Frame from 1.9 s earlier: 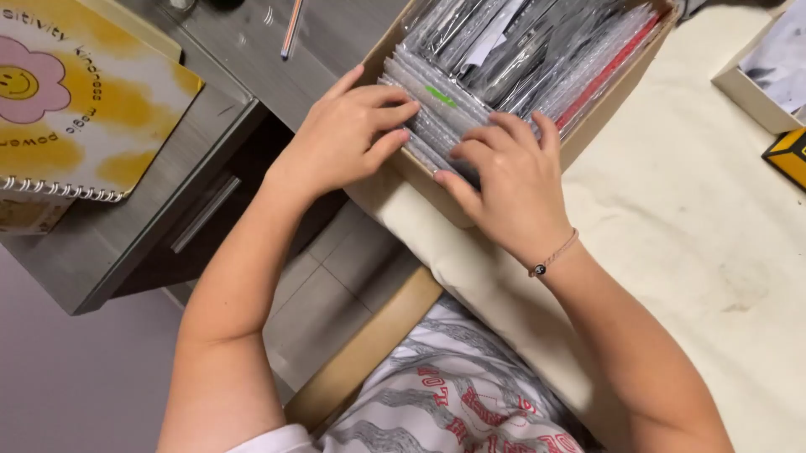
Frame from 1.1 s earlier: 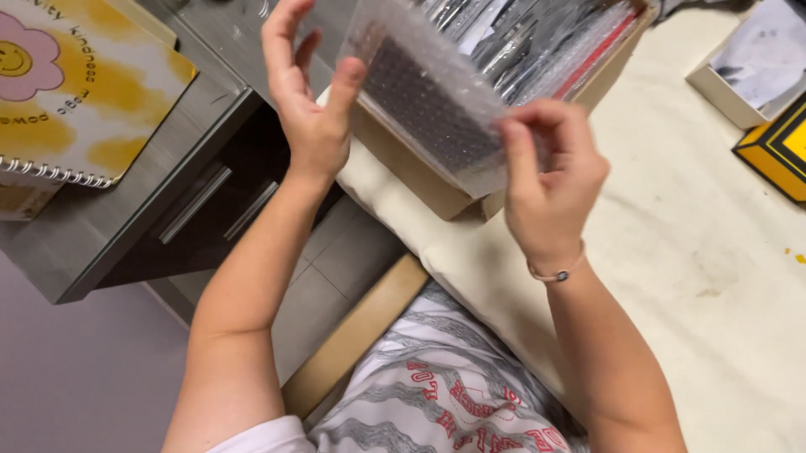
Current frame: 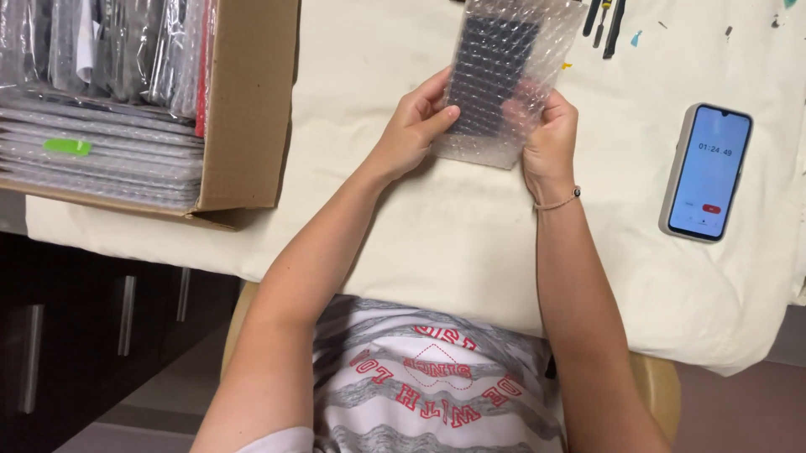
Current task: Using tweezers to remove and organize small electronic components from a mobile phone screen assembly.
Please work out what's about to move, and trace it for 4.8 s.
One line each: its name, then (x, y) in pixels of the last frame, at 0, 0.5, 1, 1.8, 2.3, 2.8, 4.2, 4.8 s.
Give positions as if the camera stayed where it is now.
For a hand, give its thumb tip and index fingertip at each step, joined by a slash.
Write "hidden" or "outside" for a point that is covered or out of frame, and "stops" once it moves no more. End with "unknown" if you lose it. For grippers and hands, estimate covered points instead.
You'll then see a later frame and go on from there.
bubble wrap pouch: (506, 76) (417, 74) (350, 73) (323, 82) stops
phone screen glass with frame: (491, 76) (528, 72) (537, 98) (464, 104) (462, 127) stops
black LCD panel with flex cable: hidden hidden (539, 98) (465, 101) (463, 123) stops
left hand: (461, 106)/(470, 60) (388, 85)/(367, 41) (335, 66)/(299, 20) (439, 114)/(439, 90) (383, 86)/(374, 58) (356, 97)/(347, 54) (386, 71)/(373, 38) (426, 107)/(430, 108)
right hand: (502, 103)/(512, 83) (544, 82)/(549, 88) (552, 127)/(563, 124) (512, 105)/(517, 79) (487, 130)/(496, 111) (573, 16)/outside (546, 28)/(536, 16) (436, 130)/(448, 121)

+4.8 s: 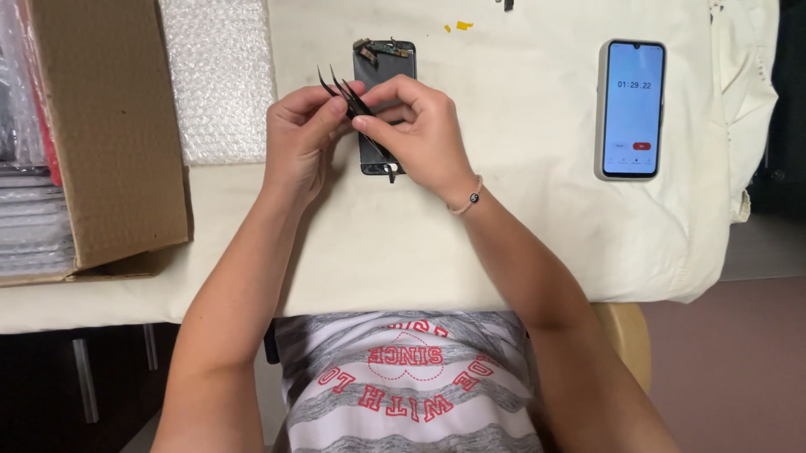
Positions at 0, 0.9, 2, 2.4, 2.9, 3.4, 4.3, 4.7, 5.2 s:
curved-tip black tweezers: (343, 104) (345, 92) (348, 92) (347, 93) (347, 94) (350, 93) (394, 92) (396, 89) (397, 97)
straight black tweezers: (365, 120) (419, 74) (430, 69) (410, 54) (402, 48) (400, 55) (453, 108) stops
left hand: (341, 97)/(345, 97) (346, 96)/(348, 98) (347, 95)/(346, 99) (346, 96)/(346, 100) (345, 96)/(346, 98) (348, 95)/(346, 98) (391, 96)/(395, 98) (394, 95)/(395, 101) (399, 101)/(399, 103)
right hand: (357, 120)/(367, 108) (411, 71)/(400, 53) (418, 71)/(407, 63) (410, 57)/(400, 61) (409, 52)/(396, 56) (403, 59)/(396, 64) (447, 102)/(442, 98) stops

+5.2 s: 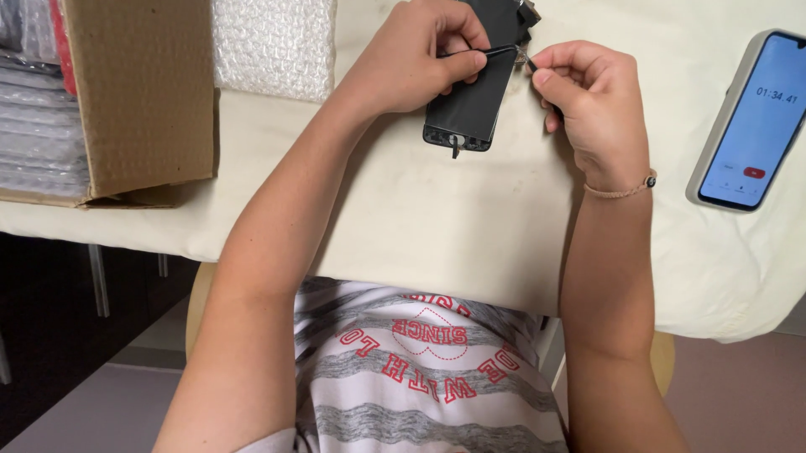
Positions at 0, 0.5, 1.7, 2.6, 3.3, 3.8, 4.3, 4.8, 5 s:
black LCD panel with flex cable: (477, 73) (477, 73) (477, 73) (461, 73) (461, 77) (460, 72) (466, 73) (498, 75) (534, 74)
curved-tip black tweezers: (479, 53) (474, 51) (484, 52) (473, 47) (477, 50) (472, 29) (464, 35) (457, 42) (503, 51)
straight black tweezers: (542, 81) (540, 81) (532, 79) (545, 64) (532, 74) (574, 59) (526, 87) (526, 88) (587, 89)
left hand: (480, 58)/(479, 62) (478, 58)/(486, 74) (478, 54)/(466, 82) (470, 51)/(435, 67) (475, 53)/(429, 79) (470, 23)/(414, 69) (432, 32)/(378, 54) (465, 56)/(493, 68) (497, 68)/(531, 71)
right hand: (538, 74)/(529, 68) (535, 74)/(529, 70) (529, 77)/(521, 73) (533, 63)/(526, 53) (528, 67)/(515, 62) (564, 64)/(565, 51) (497, 93)/(502, 63) (482, 97)/(505, 70) (556, 86)/(587, 108)

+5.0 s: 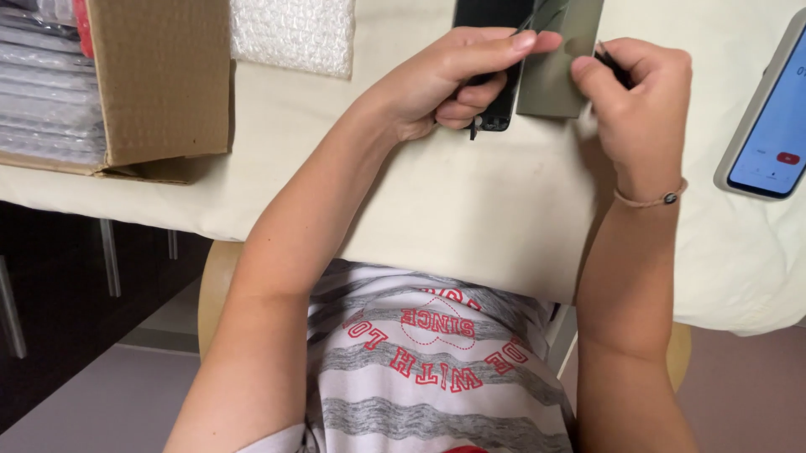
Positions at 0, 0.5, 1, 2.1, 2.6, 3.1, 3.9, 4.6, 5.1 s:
phone screen glass with frame: (489, 53) (489, 53) (489, 53) outside (399, 4) stops
black LCD panel with flex cable: (559, 50) (628, 37) (656, 6) (543, 73) (546, 67) (545, 66) (538, 71) stops
curved-tip black tweezers: (529, 23) (399, 17) outside hidden (529, 122) (523, 120) (492, 7) (507, 40) (499, 6)
straight black tweezers: (613, 67) (682, 62) (726, 29) (577, 113) (628, 3) (616, 6) (596, 10) (596, 11) outside
left hand: (523, 38)/(556, 46) outside/(388, 12) outside (436, 15)/outside (519, 116)/(538, 88) (504, 116)/(530, 88) (480, 10)/(485, 47) (495, 54)/(491, 82) (493, 25)/(497, 8)
right hand: (580, 65)/(613, 87) (645, 62)/(653, 92) (688, 19)/(701, 31) (543, 104)/(589, 97) outside/(610, 10) unknown

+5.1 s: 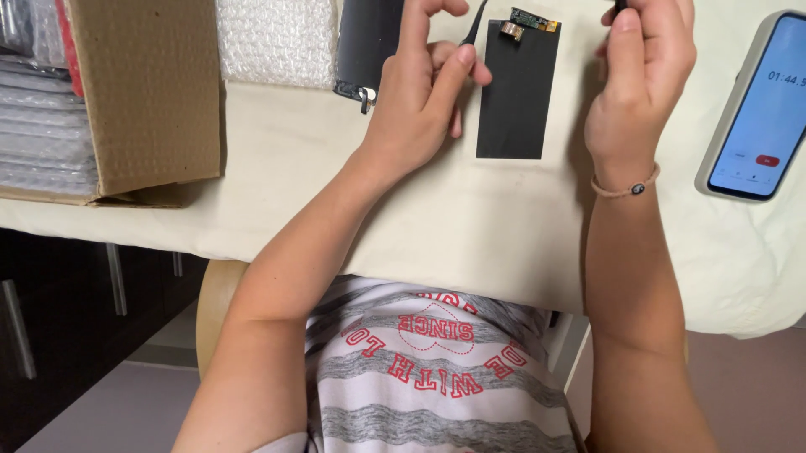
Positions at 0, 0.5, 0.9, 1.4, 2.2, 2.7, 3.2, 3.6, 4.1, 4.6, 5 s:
black LCD panel with flex cable: (518, 91) (518, 91) (518, 91) (518, 91) (518, 91) (497, 88) (487, 79) (488, 124) (484, 119) (483, 128) (483, 128)
curved-tip black tweezers: (472, 33) (516, 82) (535, 90) (571, 42) (567, 49) (544, 160) (558, 50) (606, 126) (586, 75) (579, 78) (577, 77)
straight black tweezers: (620, 8) (503, 71) (521, 56) (490, 76) (489, 55) (479, 63) (453, 81) (464, 75) (490, 89) (495, 93) (496, 92)
left hand: (467, 51)/(470, 34) (513, 109)/(506, 129) (489, 75)/(477, 127) (474, 95)/(477, 117) (479, 63)/(485, 92) (464, 71)/(459, 105) (435, 83)/(429, 122) (446, 76)/(444, 111) (468, 85)/(468, 113) (483, 90)/(471, 114) (482, 88)/(472, 110)
right hand: (622, 14)/(607, 27) (556, 83)/(578, 32) (580, 71)/(552, 51) (586, 14)/(554, 9) (575, 17)/(554, 11) (505, 169)/(515, 164) (515, 110)/(551, 45) (555, 152)/(574, 117) (554, 81)/(555, 71) (546, 85)/(546, 82) (553, 82)/(548, 79)

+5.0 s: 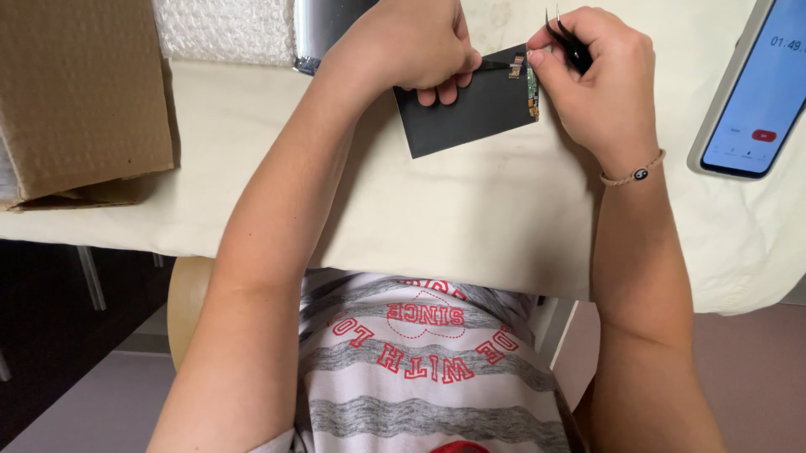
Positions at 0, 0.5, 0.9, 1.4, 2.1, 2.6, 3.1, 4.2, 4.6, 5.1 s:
curved-tip black tweezers: (572, 47) (583, 81) (591, 73) (574, 90) (573, 89) (572, 93) (572, 89) (573, 91) (571, 90) (567, 88)
left hand: (469, 61)/(458, 86) (473, 72)/(444, 97) (475, 66)/(447, 92) (475, 70)/(455, 84) stops
right hand: (546, 52)/(540, 49) (571, 69)/(559, 55) (583, 62)/(573, 41) (552, 76)/(548, 66) (549, 75)/(543, 69) stops

